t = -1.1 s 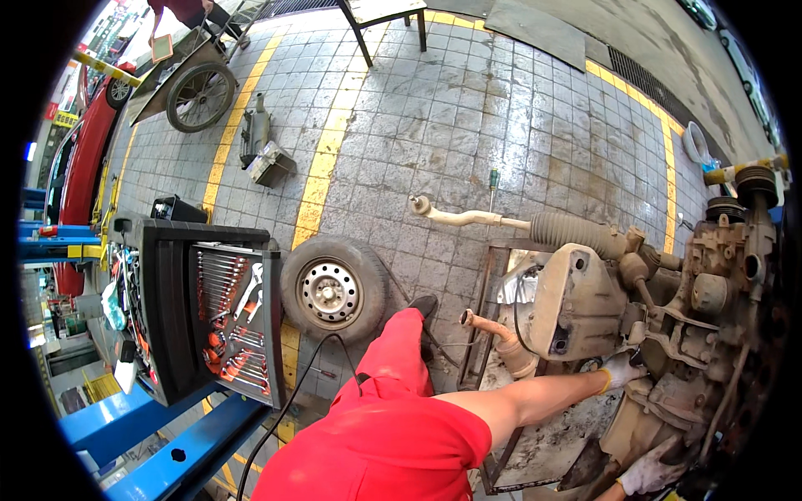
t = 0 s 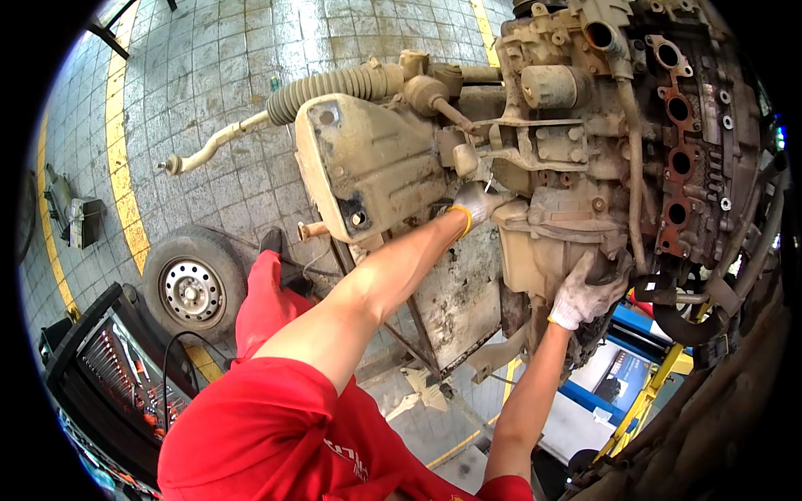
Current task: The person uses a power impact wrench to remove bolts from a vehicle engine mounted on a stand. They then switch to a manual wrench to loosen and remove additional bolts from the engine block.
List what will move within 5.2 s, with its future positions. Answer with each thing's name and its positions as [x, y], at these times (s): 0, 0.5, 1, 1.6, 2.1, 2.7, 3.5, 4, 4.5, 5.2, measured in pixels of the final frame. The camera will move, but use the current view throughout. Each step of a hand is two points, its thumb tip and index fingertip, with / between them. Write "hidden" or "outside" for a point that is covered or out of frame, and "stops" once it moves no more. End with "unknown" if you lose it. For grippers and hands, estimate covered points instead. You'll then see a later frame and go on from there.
small metal wrench: [489, 184] [489, 187] [492, 183] [492, 187] [487, 186] [475, 220] [451, 268] [433, 302] [343, 261] [337, 217]
left hand: [512, 195]/[485, 198] [514, 197]/[493, 198] [512, 196]/[497, 192] [514, 198]/[493, 199] [511, 197]/[495, 196] [488, 222]/[486, 240] [502, 246]/[501, 239] [436, 305]/[432, 295] [351, 262]/[342, 260] [347, 215]/[343, 218]
right hand: [588, 250]/[625, 264] [588, 249]/[626, 265] [592, 246]/[631, 260] [589, 254]/[627, 270] [588, 248]/[626, 265] [588, 250]/[628, 268] [591, 256]/[631, 268] [595, 251]/[629, 258] [604, 242]/[639, 254] unknown

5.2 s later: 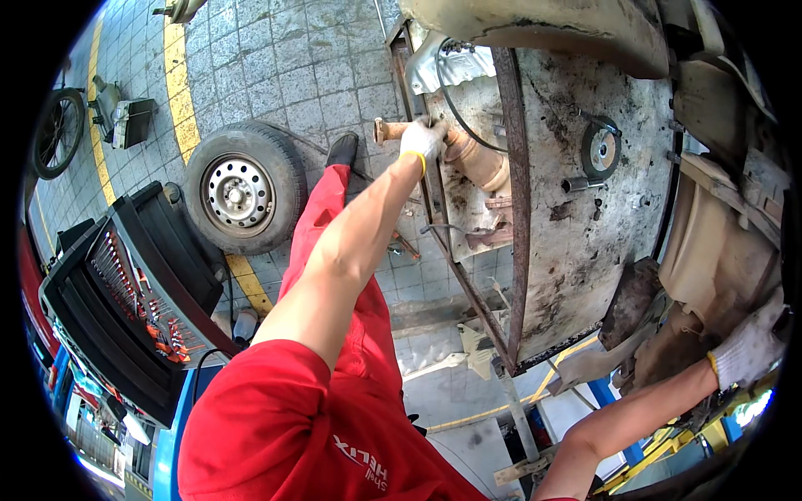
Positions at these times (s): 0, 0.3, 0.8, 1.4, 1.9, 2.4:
small metal wrench: [432, 123] [423, 81] [407, 100] [290, 192] [231, 169] [167, 123]
left hand: [446, 122]/[439, 125] [436, 82]/[427, 85] [419, 100]/[409, 98] [297, 180]/[308, 189] [236, 158]/[244, 163] [171, 109]/[184, 117]

